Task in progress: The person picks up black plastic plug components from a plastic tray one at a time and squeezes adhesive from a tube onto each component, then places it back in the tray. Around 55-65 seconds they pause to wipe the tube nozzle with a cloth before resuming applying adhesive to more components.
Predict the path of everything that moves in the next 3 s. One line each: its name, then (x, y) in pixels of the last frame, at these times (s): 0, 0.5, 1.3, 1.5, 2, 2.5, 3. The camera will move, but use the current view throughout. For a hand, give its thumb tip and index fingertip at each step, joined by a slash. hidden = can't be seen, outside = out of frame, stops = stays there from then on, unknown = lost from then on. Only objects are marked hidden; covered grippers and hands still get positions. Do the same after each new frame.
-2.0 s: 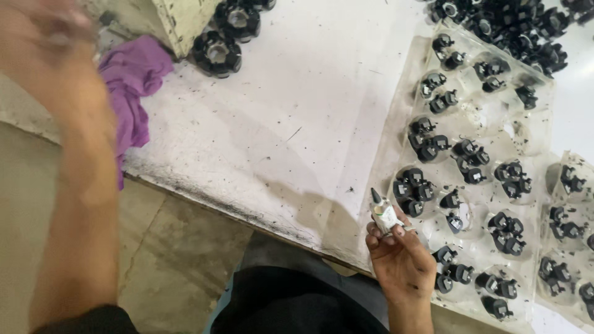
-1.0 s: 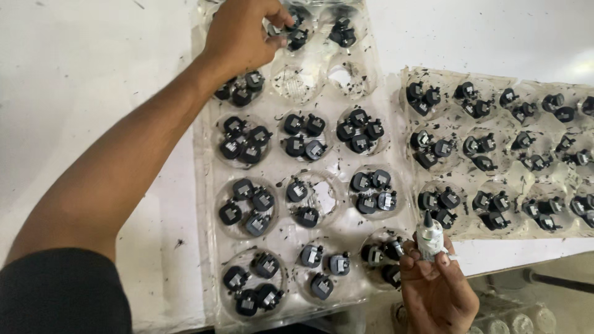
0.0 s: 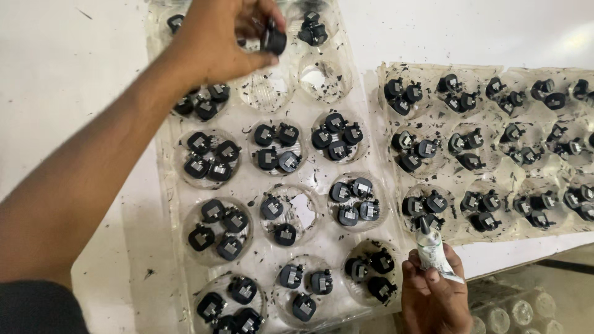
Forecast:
white and blue adhesive tube: (432, 252) (361, 277) (321, 297) (321, 296) (319, 299) (333, 301) (329, 303)
black plastic plug component: (274, 41) (225, 234) (240, 259) (241, 259) (241, 257) (259, 264) (265, 271)
left hand: (273, 63)/(276, 28) (242, 258)/(222, 211) (238, 279)/(235, 241) (243, 279)/(239, 242) (246, 278)/(237, 240) (262, 285)/(258, 244) (252, 291)/(271, 252)
right hand: (434, 271)/(442, 245) (370, 292)/(388, 278) (329, 315)/(349, 315) (332, 316)/(349, 321) (329, 319)/(346, 329) (340, 312)/(371, 331) (334, 315)/(357, 327)

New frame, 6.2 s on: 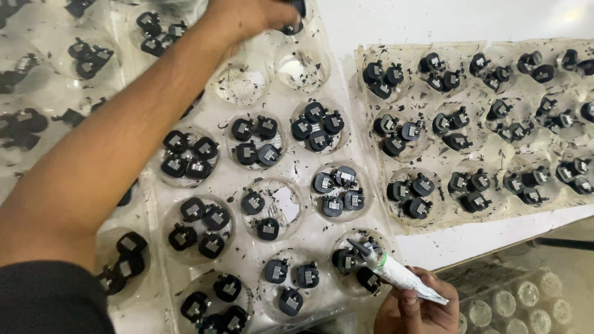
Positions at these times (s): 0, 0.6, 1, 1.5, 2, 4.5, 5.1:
white and blue adhesive tube: (397, 274) (339, 264) (327, 283) (321, 290) (318, 294) (402, 273) (414, 280)
black plastic plug component: (295, 8) (233, 226) (232, 248) (236, 250) (236, 246) hidden hidden
left hand: (288, 31)/(283, 1) (241, 243)/(231, 203) (243, 267)/(228, 228) (247, 274)/(235, 229) (249, 271)/(236, 227) unknown
right hand: (413, 290)/(423, 285) (344, 279)/(372, 276) (333, 293)/(365, 306) (331, 303)/(350, 319) (329, 307)/(348, 323) (411, 281)/(436, 285) (429, 294)/(450, 293)

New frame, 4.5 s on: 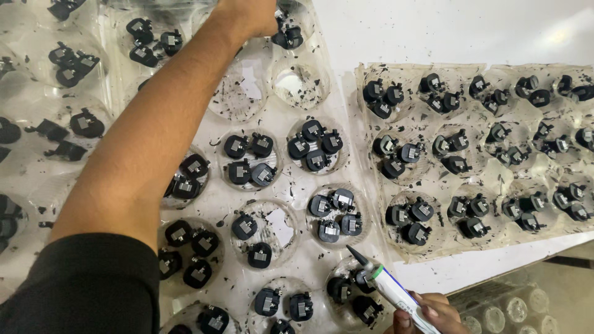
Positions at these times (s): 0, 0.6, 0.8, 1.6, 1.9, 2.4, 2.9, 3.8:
white and blue adhesive tube: (395, 293) (409, 303) (411, 295) outside outside outside outside outside
black plastic plug component: hidden (281, 7) (267, 28) (236, 292) (238, 303) (239, 303) (241, 292) (260, 314)
right hand: (404, 302)/(430, 307) (424, 318)/(445, 318) (419, 318)/(441, 315) outside outside outside outside outside

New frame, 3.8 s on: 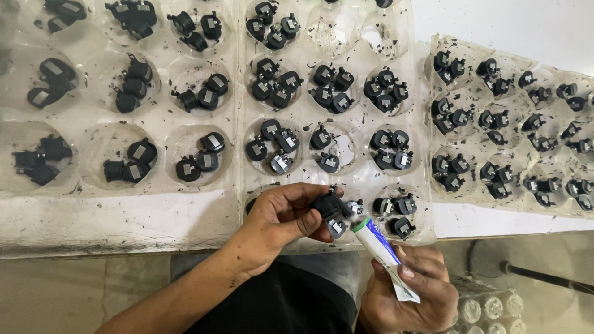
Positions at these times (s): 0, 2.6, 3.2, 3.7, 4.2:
white and blue adhesive tube: (378, 244) (418, 249) (391, 226) (366, 240) (356, 242)
black plastic plug component: hidden hidden (294, 166) (299, 183) (298, 185)
right hand: (376, 248)/(409, 269) (420, 258)/(439, 268) (396, 244)/(420, 240) (366, 248)/(400, 263) (355, 253)/(388, 264)

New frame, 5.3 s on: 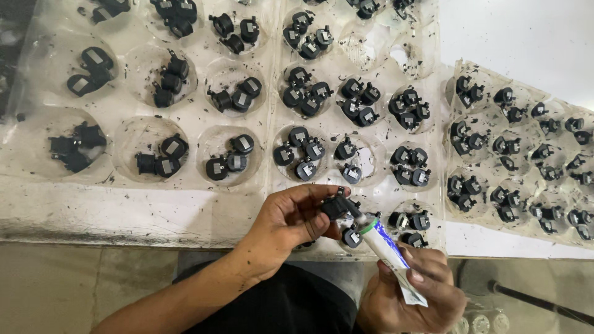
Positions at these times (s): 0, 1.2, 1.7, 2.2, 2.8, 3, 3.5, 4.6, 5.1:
white and blue adhesive tube: (385, 248) (423, 258) (406, 263) (409, 264) (388, 233) (403, 185) (350, 2) outside hidden
clear plastic tray of plug components: (175, 17) (175, 17) (175, 17) (175, 17) (175, 17) (175, 17) (175, 17) (176, 63) (168, 53)
black plastic plug component: (335, 206) (384, 57) hidden hidden hidden hidden hidden hidden hidden
left hand: (329, 218)/(339, 192) (383, 75)/(387, 46) unknown
right hand: (389, 250)/(421, 271) (426, 270)/(450, 284) (408, 267)/(434, 280) (419, 277)/(430, 273) (371, 255)/(374, 217) (382, 206)/(382, 175) (332, 23)/(337, 11) outside unknown

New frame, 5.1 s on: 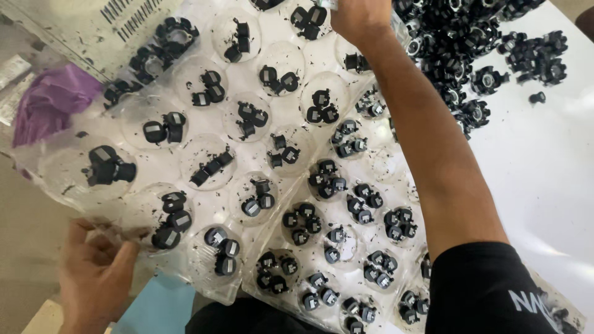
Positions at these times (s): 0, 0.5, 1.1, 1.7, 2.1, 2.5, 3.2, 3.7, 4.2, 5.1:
white and blue adhesive tube: hidden hidden (439, 91) (466, 132) (487, 266) outside outside outside (320, 301) (322, 288)
clear plastic tray of plug components: (250, 120) (333, 158) (363, 190) (376, 193) (369, 207) (371, 205) (345, 188) (338, 192) stops
clear plastic tray of plug components with two empty cups: (365, 203) (365, 203) hidden hidden hidden hidden (339, 196) hidden hidden hidden
black plastic plug component: hidden hidden (271, 252) (276, 254) (289, 251) (293, 246) (252, 229) (246, 234) (252, 233) (264, 231)
left hand: (135, 243)/(111, 222) (233, 269)/(216, 258) (300, 320)/(298, 297) (252, 261)/(249, 233) (280, 259)/(280, 220) (286, 239)/(294, 235) (244, 219)/(254, 211) (231, 220)/(227, 195) (244, 227)/(245, 228) (271, 245)/(275, 214)

